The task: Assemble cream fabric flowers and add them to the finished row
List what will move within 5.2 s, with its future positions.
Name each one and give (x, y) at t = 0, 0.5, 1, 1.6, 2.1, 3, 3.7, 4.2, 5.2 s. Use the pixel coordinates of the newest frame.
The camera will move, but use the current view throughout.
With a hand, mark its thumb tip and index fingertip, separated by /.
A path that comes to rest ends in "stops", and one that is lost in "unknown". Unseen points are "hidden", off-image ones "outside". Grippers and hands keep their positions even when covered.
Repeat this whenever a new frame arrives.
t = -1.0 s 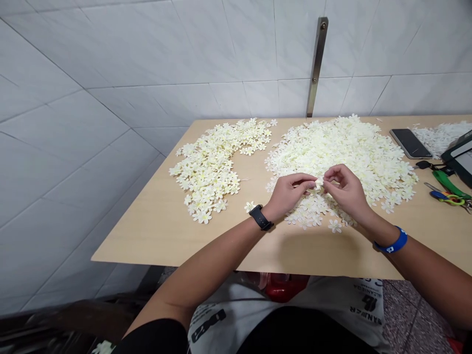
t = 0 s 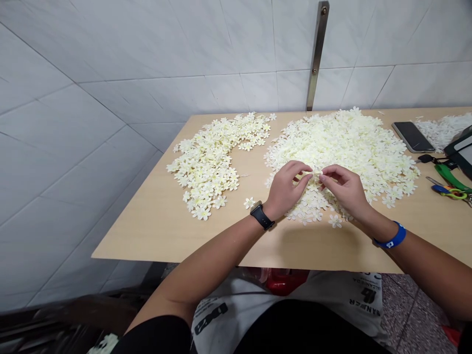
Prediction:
left hand: (312, 175)/(313, 173) (312, 176)/(313, 180) (314, 176)/(314, 179) (313, 175)/(313, 175) (313, 175)/(312, 179) (314, 176)/(312, 181) stops

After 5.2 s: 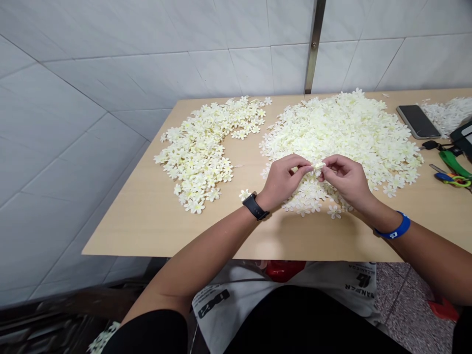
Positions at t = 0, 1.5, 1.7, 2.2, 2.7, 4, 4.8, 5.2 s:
left hand: (315, 167)/(312, 173) (313, 166)/(314, 172) (313, 165)/(313, 171) (319, 168)/(314, 175) (301, 162)/(302, 159) (313, 167)/(316, 169) stops

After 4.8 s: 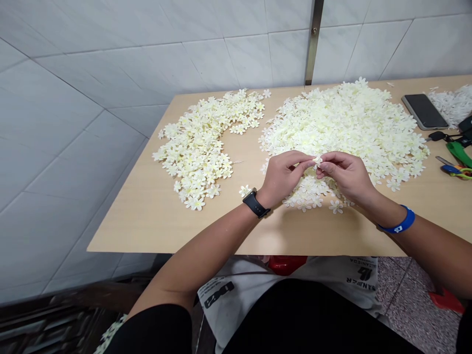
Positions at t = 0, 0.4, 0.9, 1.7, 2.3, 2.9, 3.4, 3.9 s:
left hand: (316, 162)/(317, 164) (317, 162)/(317, 165) (317, 162)/(316, 165) (318, 164)/(318, 167) (306, 152)/(301, 148) (313, 161)/(312, 163) (313, 161)/(313, 166) (322, 168)/(321, 164)

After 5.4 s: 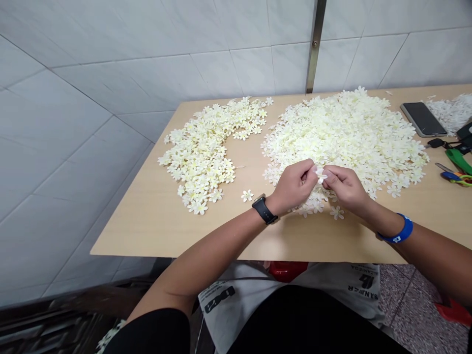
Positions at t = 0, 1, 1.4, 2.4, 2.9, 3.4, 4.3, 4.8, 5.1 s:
small cream fabric flower: (321, 174) (326, 165) (323, 168) (319, 167) stops
left hand: (320, 172)/(307, 185) (321, 167)/(323, 164) (318, 168)/(319, 171) (313, 167)/(318, 169) (315, 167)/(317, 171) stops
right hand: (322, 171)/(332, 187) (327, 161)/(329, 179) (324, 167)/(329, 169) (319, 173)/(322, 171) stops

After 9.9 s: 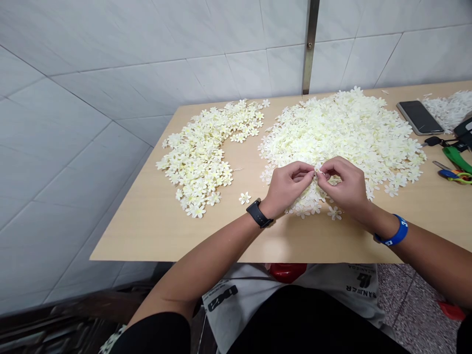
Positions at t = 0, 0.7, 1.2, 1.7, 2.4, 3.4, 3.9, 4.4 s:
small cream fabric flower: (317, 171) (317, 168) (315, 166) (315, 170) (323, 160) (315, 167) (314, 171) (312, 173)
left hand: (316, 175)/(315, 174) (315, 172)/(314, 170) (306, 165)/(308, 162) (311, 169)/(312, 173) (306, 166)/(308, 169) (307, 164)/(306, 168) (313, 170)/(310, 175) (307, 169)/(310, 176)
right hand: (320, 173)/(322, 179) (318, 168)/(322, 173) (320, 166)/(322, 171) (316, 171)/(317, 172) (325, 163)/(324, 164) (319, 170)/(320, 171) (314, 175)/(316, 176) (313, 177)/(316, 177)

